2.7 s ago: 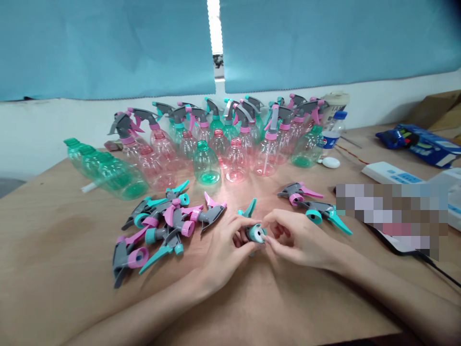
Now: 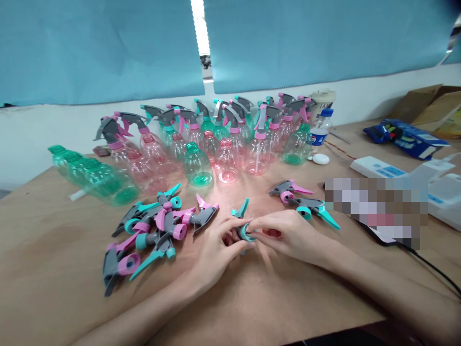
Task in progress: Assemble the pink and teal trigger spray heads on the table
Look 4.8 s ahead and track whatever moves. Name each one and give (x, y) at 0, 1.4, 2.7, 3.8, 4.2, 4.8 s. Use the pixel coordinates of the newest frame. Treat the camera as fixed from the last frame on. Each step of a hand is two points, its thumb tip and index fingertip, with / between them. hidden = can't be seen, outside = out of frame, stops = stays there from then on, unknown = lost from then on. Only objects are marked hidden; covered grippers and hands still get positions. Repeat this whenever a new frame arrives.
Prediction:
teal and gray trigger spray head: (241, 229) (132, 232) (143, 222) stops
pink and gray trigger spray head: (287, 190) (287, 190) (271, 197) (233, 222) (238, 224) (235, 221)
teal and gray trigger spray head: (313, 209) (313, 209) (311, 207) (286, 201) stops
left hand: (251, 243)/(253, 224) (148, 246)/(156, 226) (274, 209)/(276, 204) (238, 234)/(239, 228) (240, 237)/(243, 229) (238, 234)/(242, 224)
right hand: (256, 234)/(250, 237) (239, 241)/(240, 235) (310, 214)/(298, 204) (243, 236)/(239, 227) (242, 240)/(241, 234) (244, 237)/(239, 222)

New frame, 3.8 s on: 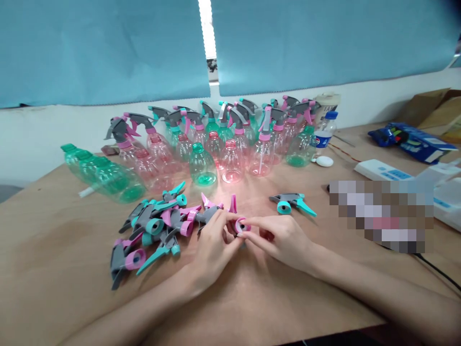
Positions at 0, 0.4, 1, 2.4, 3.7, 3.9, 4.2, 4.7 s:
left hand: (242, 233)/(243, 226) (244, 235)/(247, 228) (241, 233)/(246, 223) (244, 239)/(254, 228) (246, 238)/(252, 225) stops
right hand: (247, 234)/(242, 226) (246, 239)/(244, 233) (248, 235)/(243, 221) (247, 234)/(255, 245) (254, 220)/(261, 220) (260, 222)/(265, 217) (259, 232)/(256, 219) (254, 230)/(245, 219)

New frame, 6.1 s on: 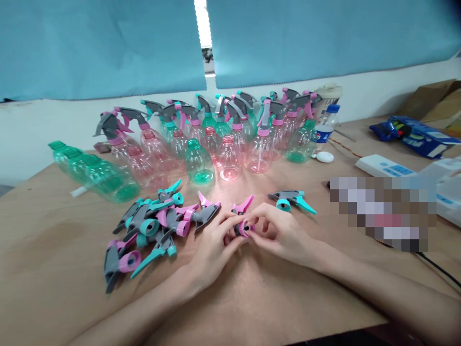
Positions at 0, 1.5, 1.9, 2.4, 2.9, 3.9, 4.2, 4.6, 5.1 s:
pink and gray trigger spray head: (241, 222) (205, 204) (199, 198) (199, 198) (189, 201) (193, 194) stops
teal and gray trigger spray head: (290, 200) (290, 200) (287, 203) (281, 204) (251, 204) (242, 220) (238, 221) (235, 221) (235, 219)
left hand: (245, 236)/(252, 222) (217, 211)/(214, 193) (240, 235)/(250, 227) (241, 235)/(248, 230) (232, 220)/(224, 200) (249, 237)/(249, 217) (245, 235)/(244, 217) (242, 231)/(246, 217) (242, 229)/(246, 213)
right hand: (250, 232)/(247, 225) (247, 233)/(251, 221) (270, 208)/(270, 203) (269, 213)/(276, 199) (251, 216)/(246, 206) (251, 233)/(247, 214) (255, 235)/(245, 219) (256, 230)/(252, 223) (252, 233)/(244, 224)

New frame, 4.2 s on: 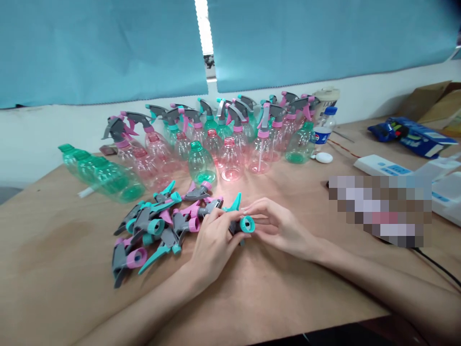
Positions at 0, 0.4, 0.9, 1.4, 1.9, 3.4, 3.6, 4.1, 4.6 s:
right hand: (255, 232)/(246, 216) (256, 227)/(253, 220) (252, 230)/(245, 221) (253, 232)/(246, 222) (251, 234)/(249, 222) (251, 227)/(254, 234) (253, 226)/(254, 230) (256, 218)/(252, 213) (253, 226)/(249, 215)

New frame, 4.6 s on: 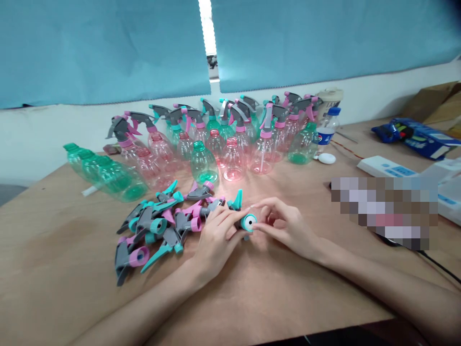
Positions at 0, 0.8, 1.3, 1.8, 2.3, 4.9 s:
teal and gray trigger spray head: (242, 217) (242, 217) (243, 219) (241, 215) (219, 211) (195, 196)
left hand: (249, 228)/(252, 214) (250, 229)/(251, 215) (249, 229)/(254, 214) (248, 230)/(252, 213) (219, 232)/(219, 218) unknown
right hand: (255, 226)/(252, 215) (259, 226)/(253, 223) (258, 228)/(255, 226) (252, 227)/(249, 225) (214, 233)/(214, 226) (244, 232)/(248, 234)

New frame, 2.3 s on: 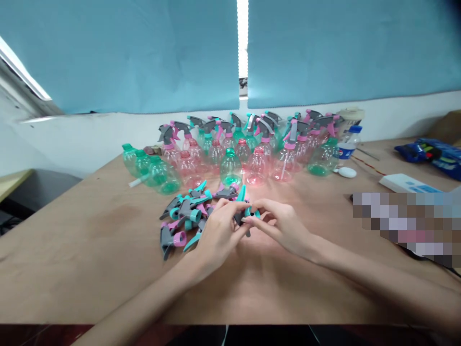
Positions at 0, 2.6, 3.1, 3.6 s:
teal and gray trigger spray head: (244, 209) (223, 193) stops
right hand: (249, 220)/(248, 216) (272, 225)/(274, 229) (263, 222)/(265, 224) (252, 228)/(251, 227)

